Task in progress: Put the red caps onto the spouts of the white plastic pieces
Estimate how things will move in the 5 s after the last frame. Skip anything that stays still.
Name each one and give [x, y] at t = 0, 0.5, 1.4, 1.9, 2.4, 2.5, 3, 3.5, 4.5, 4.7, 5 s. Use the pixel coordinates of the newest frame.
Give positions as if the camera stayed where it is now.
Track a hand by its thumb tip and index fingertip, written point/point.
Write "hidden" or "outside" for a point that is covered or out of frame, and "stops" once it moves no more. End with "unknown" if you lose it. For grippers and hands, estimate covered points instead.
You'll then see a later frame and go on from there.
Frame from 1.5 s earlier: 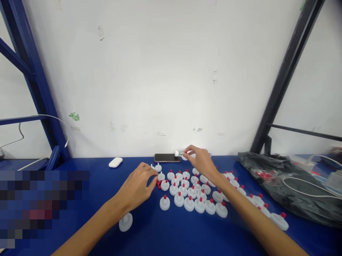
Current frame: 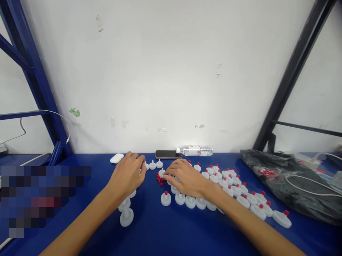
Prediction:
white plastic spouted piece: hidden [144, 174] [151, 171] [152, 171] [153, 172] [154, 172] [156, 172] [160, 170] [160, 171] stops
left hand: [147, 168]/[144, 165] [143, 179]/[139, 175] [155, 171]/[156, 164] [157, 172]/[156, 165] [159, 173]/[159, 166] [159, 174]/[159, 167] [166, 175]/[164, 173] [168, 170]/[169, 170] [169, 178]/[169, 165] stops
right hand: [166, 177]/[164, 180] [174, 180]/[167, 184] [167, 181]/[167, 182] [168, 182]/[167, 186] [161, 177]/[160, 177] [161, 177]/[160, 178] [160, 175]/[159, 174] [162, 170]/[163, 174] [162, 176]/[157, 176] [163, 176]/[158, 178] [162, 178]/[160, 179]

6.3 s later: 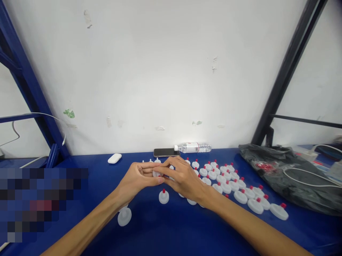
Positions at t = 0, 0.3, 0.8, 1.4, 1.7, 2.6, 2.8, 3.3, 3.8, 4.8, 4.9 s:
white plastic spouted piece: [157, 173] [161, 170] [167, 186] stops
small red cap: [161, 168] [161, 167] [168, 181] [168, 181] [168, 181] hidden hidden hidden hidden hidden hidden
left hand: [166, 178]/[166, 166] [160, 164]/[162, 160] [153, 171]/[152, 167] [154, 181]/[156, 175] [155, 183]/[155, 178] [157, 172]/[155, 170] [158, 168]/[156, 166] [160, 168]/[160, 167] [158, 164]/[158, 165] [161, 164]/[162, 165] [157, 166]/[156, 164]
right hand: [160, 175]/[154, 171] [161, 173]/[157, 167] [162, 176]/[158, 174] [165, 173]/[162, 178] [163, 174]/[160, 174] [164, 176]/[154, 158] [163, 178]/[152, 157] [163, 177]/[152, 156] [162, 174]/[154, 157] [159, 173]/[153, 163] [161, 171]/[157, 166]

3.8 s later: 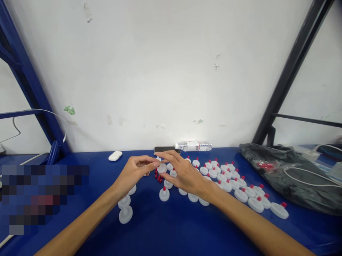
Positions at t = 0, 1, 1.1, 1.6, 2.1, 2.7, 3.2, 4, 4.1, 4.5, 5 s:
white plastic spouted piece: [162, 168] [161, 166] [162, 166] [162, 176] [163, 173] [164, 170] [164, 170] hidden hidden hidden hidden
white plastic spouted piece: [145, 171] [145, 171] [145, 171] [145, 171] [145, 171] [145, 171] [147, 172] [148, 173] [150, 172] [154, 165] [158, 167]
left hand: [159, 162]/[159, 163] [162, 162]/[162, 162] [158, 163]/[156, 162] [153, 169]/[151, 166] [154, 171]/[152, 168] [157, 172]/[154, 169] [166, 207]/[159, 193] [150, 170]/[148, 166] [152, 169]/[150, 166] [161, 166]/[159, 164] [164, 168]/[165, 163]
right hand: [163, 172]/[155, 154] [160, 171]/[154, 161] [162, 169]/[158, 164] [161, 172]/[159, 174] [164, 172]/[158, 168] [174, 179]/[170, 185] [167, 191]/[165, 191] [164, 172]/[161, 173] [164, 173]/[162, 173] [161, 168]/[160, 167] [160, 170]/[160, 170]

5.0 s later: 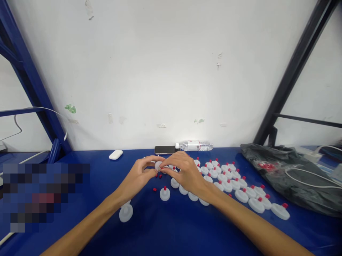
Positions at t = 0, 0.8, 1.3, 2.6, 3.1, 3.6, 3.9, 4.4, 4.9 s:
white plastic spouted piece: [159, 166] [157, 168] [160, 163] [163, 176] stops
white plastic spouted piece: hidden hidden hidden [143, 163] [146, 161] [152, 165] [153, 164] [153, 164] [155, 164]
small red cap: [154, 189] [154, 189] [154, 189] [154, 189] [153, 193] [159, 166] [160, 164] [160, 164] hidden
left hand: [164, 167]/[166, 162] [164, 172]/[166, 161] [162, 163]/[164, 155] [148, 161]/[148, 158] [151, 162]/[151, 159] [159, 168]/[159, 160] [160, 167]/[160, 159] [160, 166]/[159, 159] [161, 164]/[163, 161]
right hand: [160, 169]/[160, 169] [158, 172]/[156, 173] [162, 166]/[160, 166] [156, 181]/[156, 179] [154, 195]/[155, 197] [160, 167]/[159, 168] [162, 165]/[161, 166] stops

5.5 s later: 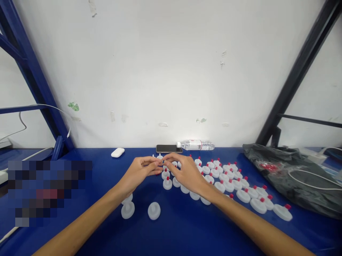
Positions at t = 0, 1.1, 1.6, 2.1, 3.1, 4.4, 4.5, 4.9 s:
white plastic spouted piece: [154, 210] [153, 212] [153, 212] [152, 202] [165, 165] [164, 167] [160, 178] [155, 204]
small red cap: hidden hidden hidden hidden hidden [160, 160] [156, 172] [157, 178]
right hand: [166, 163]/[161, 161] [149, 222]/[150, 214] [147, 222]/[149, 214] [152, 209]/[146, 200] [165, 169]/[162, 150] [163, 172]/[157, 159] [158, 183]/[150, 172] [154, 212]/[153, 208]

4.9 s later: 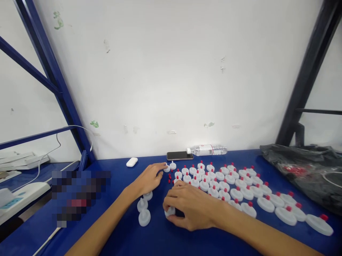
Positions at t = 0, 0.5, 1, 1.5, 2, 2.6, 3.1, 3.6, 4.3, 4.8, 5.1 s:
white plastic spouted piece: [167, 169] [167, 173] [170, 169] [180, 169] [180, 171] [179, 169] [175, 169] [179, 184] [185, 206] stops
small red cap: [170, 186] [172, 194] [174, 202] stops
small red cap: hidden hidden hidden [172, 181] [168, 178] [172, 165] hidden hidden [185, 199] stops
left hand: [167, 174]/[168, 167] [170, 174]/[170, 166] [170, 167]/[169, 166] [172, 180]/[170, 177] [172, 178]/[170, 175] [174, 166]/[174, 166] [172, 168]/[178, 161] [180, 174]/[185, 173] [173, 182]/[172, 177] [171, 177]/[170, 174] [170, 173]/[169, 170]
right hand: [169, 219]/[168, 215] [172, 216]/[167, 213] [174, 177]/[170, 168] [179, 170]/[175, 164] [178, 173]/[173, 167] [180, 172]/[175, 166] [175, 175]/[171, 164] [173, 179]/[168, 172] [182, 209]/[184, 207] [180, 170]/[178, 173] [181, 169]/[177, 171]

